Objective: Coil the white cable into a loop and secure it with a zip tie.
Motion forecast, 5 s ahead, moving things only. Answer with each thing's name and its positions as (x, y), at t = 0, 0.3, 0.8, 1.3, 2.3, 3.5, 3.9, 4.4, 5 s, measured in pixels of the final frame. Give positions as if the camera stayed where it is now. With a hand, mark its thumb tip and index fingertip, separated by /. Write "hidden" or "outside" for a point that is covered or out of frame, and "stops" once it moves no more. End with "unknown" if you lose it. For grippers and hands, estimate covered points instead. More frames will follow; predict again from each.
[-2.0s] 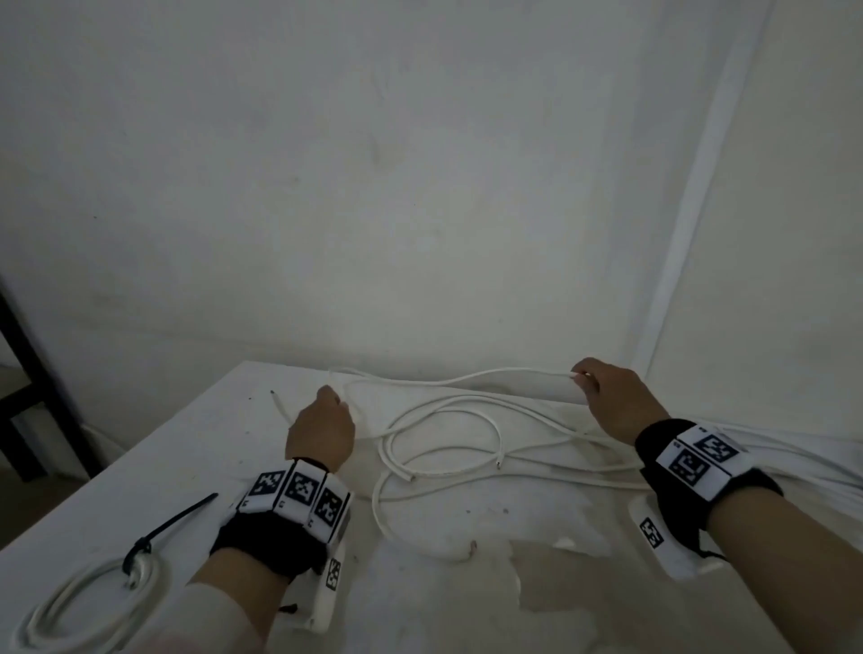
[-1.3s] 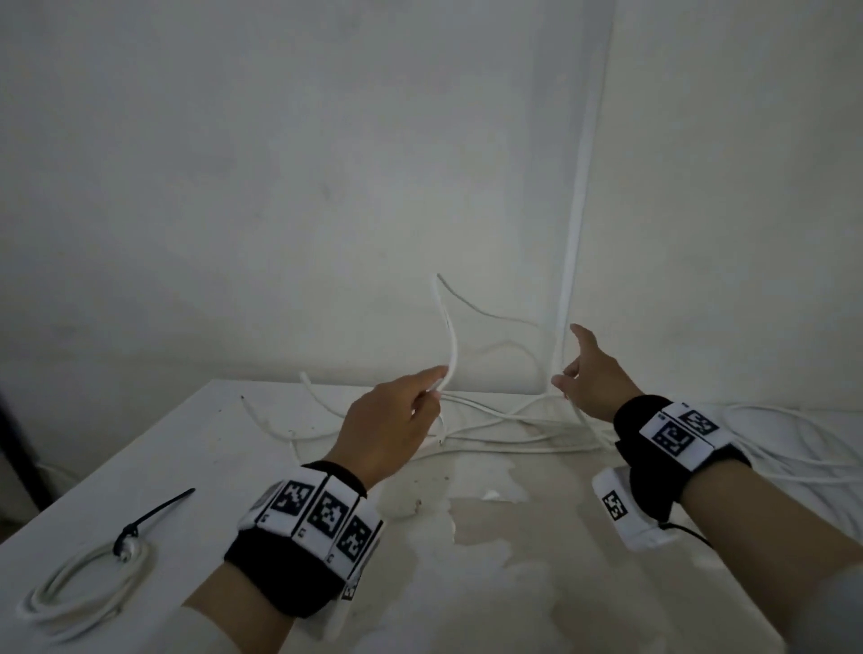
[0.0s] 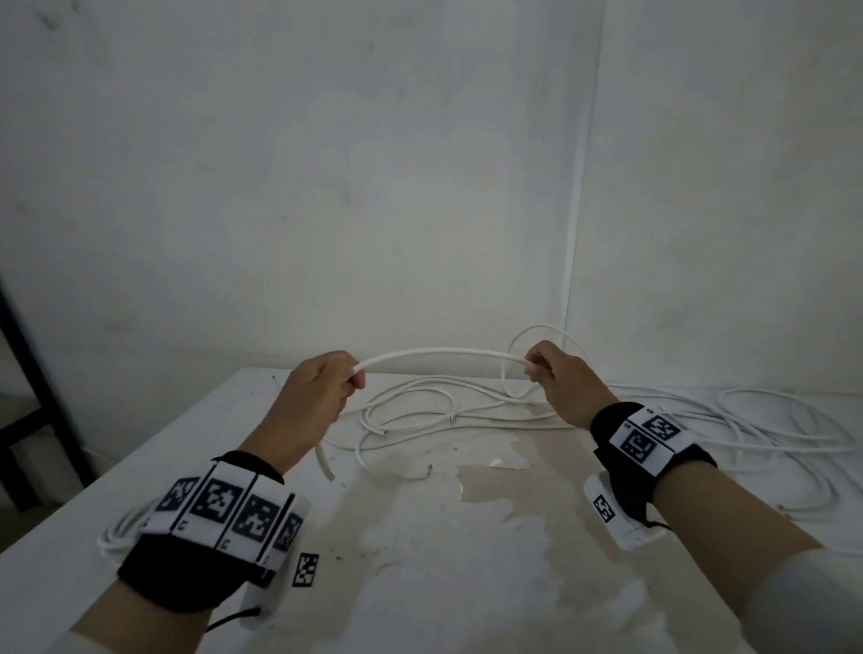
white cable: (445, 351) (451, 332) (523, 338) (444, 429) (469, 420) (499, 415) (487, 418) (505, 420) (519, 419)
left hand: (345, 365)/(359, 389) (355, 341)/(378, 360) (392, 361)/(408, 358) (424, 385)/(448, 415) (441, 378)/(458, 402) (488, 401)/(463, 399) (466, 401)/(449, 408) (476, 385)/(485, 417) (475, 394)/(494, 430)
right hand: (526, 363)/(530, 371) (527, 375)/(527, 386) (482, 415)/(459, 434) (442, 386)/(441, 395) (480, 376)/(481, 397) (511, 365)/(515, 395) (499, 379)/(503, 402) (519, 379)/(519, 401) (538, 373)/(536, 397)

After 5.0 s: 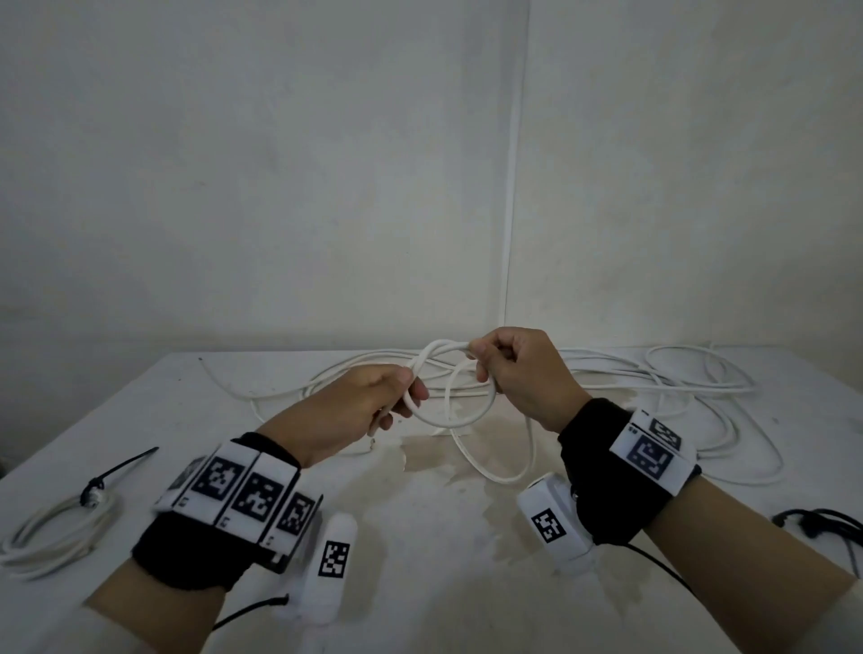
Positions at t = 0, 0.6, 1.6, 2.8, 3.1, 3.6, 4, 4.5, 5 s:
white cable: (452, 386) (450, 365) (363, 351) (402, 405) (409, 402) (418, 391) (418, 397) (360, 364) (318, 355)
left hand: (406, 363)/(426, 398) (401, 326)/(420, 354) (293, 326)/(301, 351) (384, 356)/(398, 384) (390, 364)/(397, 388) (396, 342)/(395, 376) (399, 350)/(392, 384) (324, 326)/(319, 356) (273, 315)/(279, 344)
right hand: (471, 339)/(469, 362) (474, 329)/(476, 353) (506, 352)/(504, 360) (387, 361)/(403, 359) (417, 334)/(416, 343) (422, 329)/(417, 349) (416, 337)/(418, 356) (473, 342)/(456, 339) (418, 413)/(418, 415)

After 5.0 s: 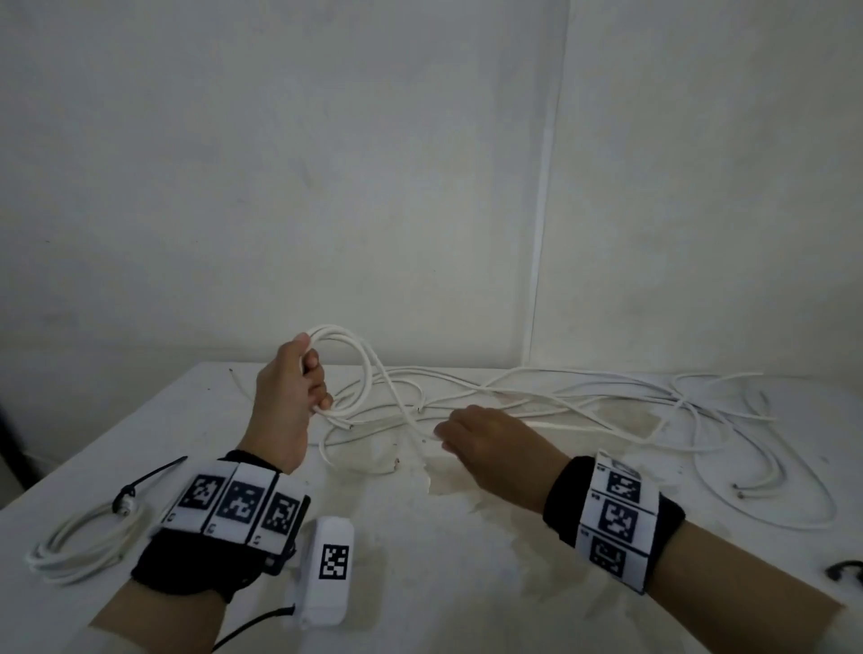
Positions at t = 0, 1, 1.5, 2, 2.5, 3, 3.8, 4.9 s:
white cable: (351, 373) (444, 435) (448, 419) (385, 377) (347, 370) (414, 379) (447, 443) (459, 429)
left hand: (308, 333)/(314, 363) (435, 377)/(437, 416) (429, 365)/(421, 402) (337, 334)/(341, 367) (309, 333)/(316, 362) (400, 367)/(407, 394) (438, 370)/(434, 412) (429, 366)/(437, 410)
right hand: (448, 437)/(446, 439) (438, 388)/(471, 385) (459, 357)/(446, 366) (502, 388)/(477, 374) (466, 416)/(458, 423) (416, 410)/(413, 414) (437, 375)/(438, 382) (462, 359)/(462, 378)

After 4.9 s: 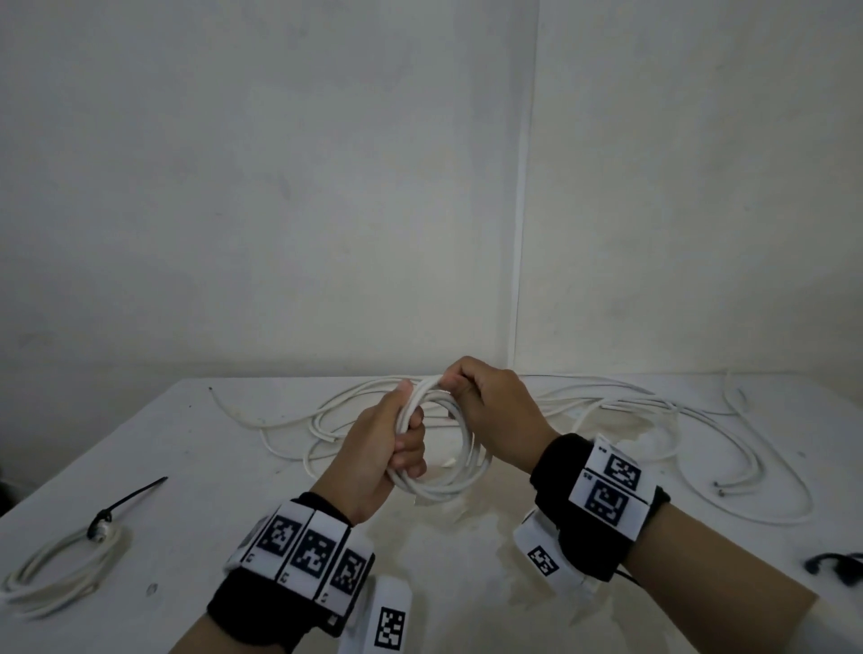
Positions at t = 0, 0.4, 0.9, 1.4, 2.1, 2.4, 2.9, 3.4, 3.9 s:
white cable: (440, 440) (442, 442) (464, 433) (447, 441) (442, 433) (441, 427) (453, 439) (449, 434) (358, 398)
left hand: (407, 377)/(416, 422) (410, 379)/(411, 426) (447, 379)/(439, 422) (420, 387)/(407, 427) (404, 376)/(408, 420) (400, 370)/(410, 416) (413, 389)/(431, 432) (412, 380)/(412, 423) (309, 357)/(314, 392)
right hand: (441, 369)/(441, 388) (446, 373)/(447, 399) (458, 360)/(460, 386) (474, 376)/(468, 396) (471, 368)/(468, 397) (447, 409)/(451, 406) (473, 428)/(452, 413) (449, 409)/(450, 412) (523, 407)/(505, 393)

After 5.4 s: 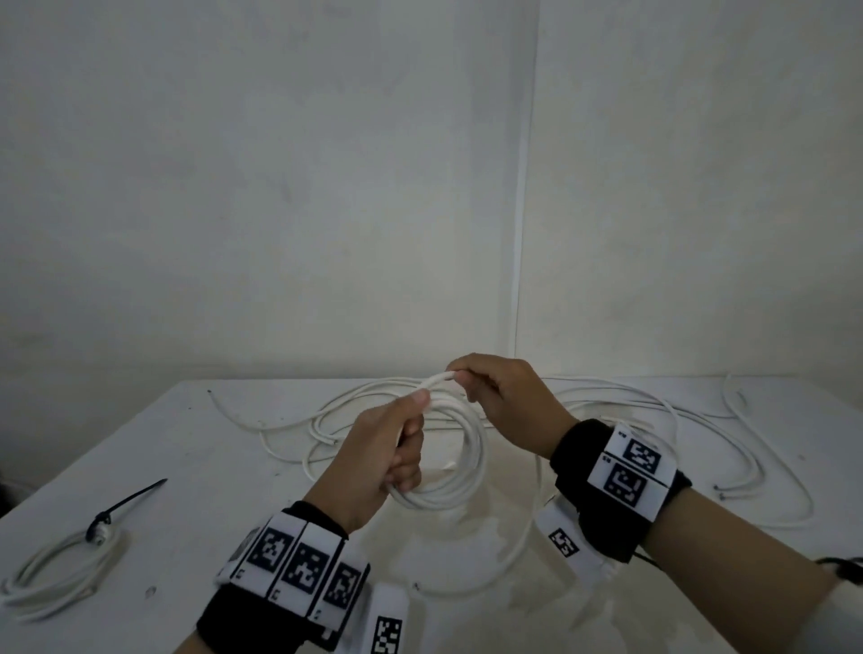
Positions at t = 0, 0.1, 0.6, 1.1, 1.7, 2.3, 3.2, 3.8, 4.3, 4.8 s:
white cable: (441, 445) (439, 436) (439, 416) (440, 426) (346, 395) (447, 413) (467, 503) (463, 487) (468, 476) (482, 445)
left hand: (424, 389)/(409, 430) (413, 379)/(404, 420) (407, 371)/(404, 412) (398, 366)/(397, 415) (297, 352)/(306, 392) (432, 389)/(435, 439) (452, 417)/(455, 487) (439, 411)/(459, 430) (462, 408)/(456, 438) (453, 382)/(467, 410)
right hand: (451, 371)/(442, 380) (456, 368)/(452, 394) (440, 385)/(448, 392) (445, 393)/(441, 390) (479, 470)/(457, 434) (426, 472)/(438, 467) (466, 412)/(457, 418) (455, 454)/(453, 444) (465, 441)/(457, 414) (508, 365)/(479, 384)

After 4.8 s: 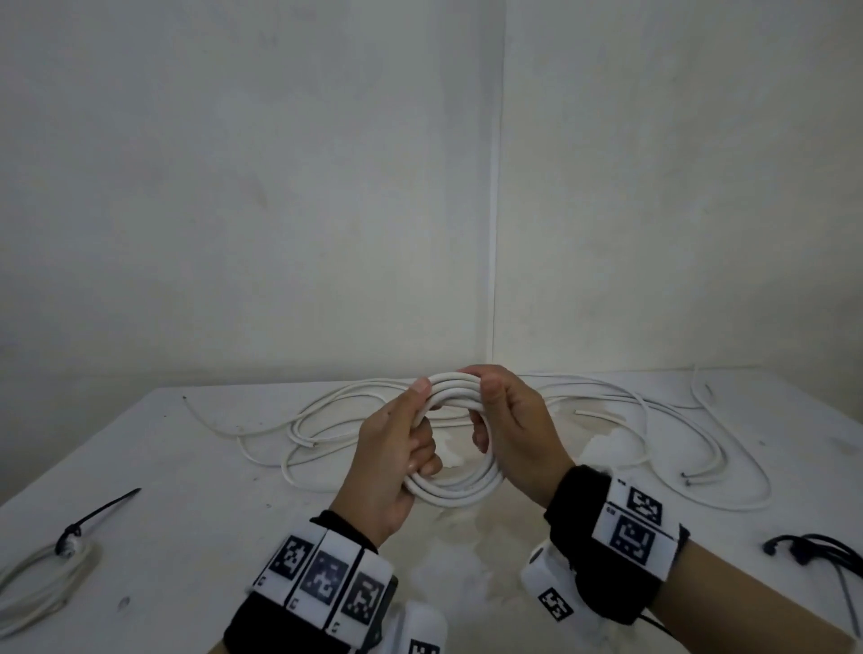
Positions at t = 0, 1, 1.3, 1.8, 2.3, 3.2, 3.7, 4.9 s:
white cable: (454, 440) (482, 469) (502, 472) (575, 489) (613, 474) (697, 501) (710, 510) (604, 466)
left hand: (426, 380)/(439, 406) (455, 386)/(463, 443) (471, 389)/(493, 443) (546, 399)/(558, 451) (613, 420)/(607, 415) (696, 441)/(701, 436) (698, 450)/(696, 442) (596, 427)/(593, 412)
right hand: (478, 362)/(451, 381) (473, 384)/(462, 411) (489, 385)/(489, 420) (579, 414)/(562, 429) (621, 400)/(615, 424) (712, 433)/(688, 435) (833, 528)/(830, 522) (628, 471)/(648, 470)

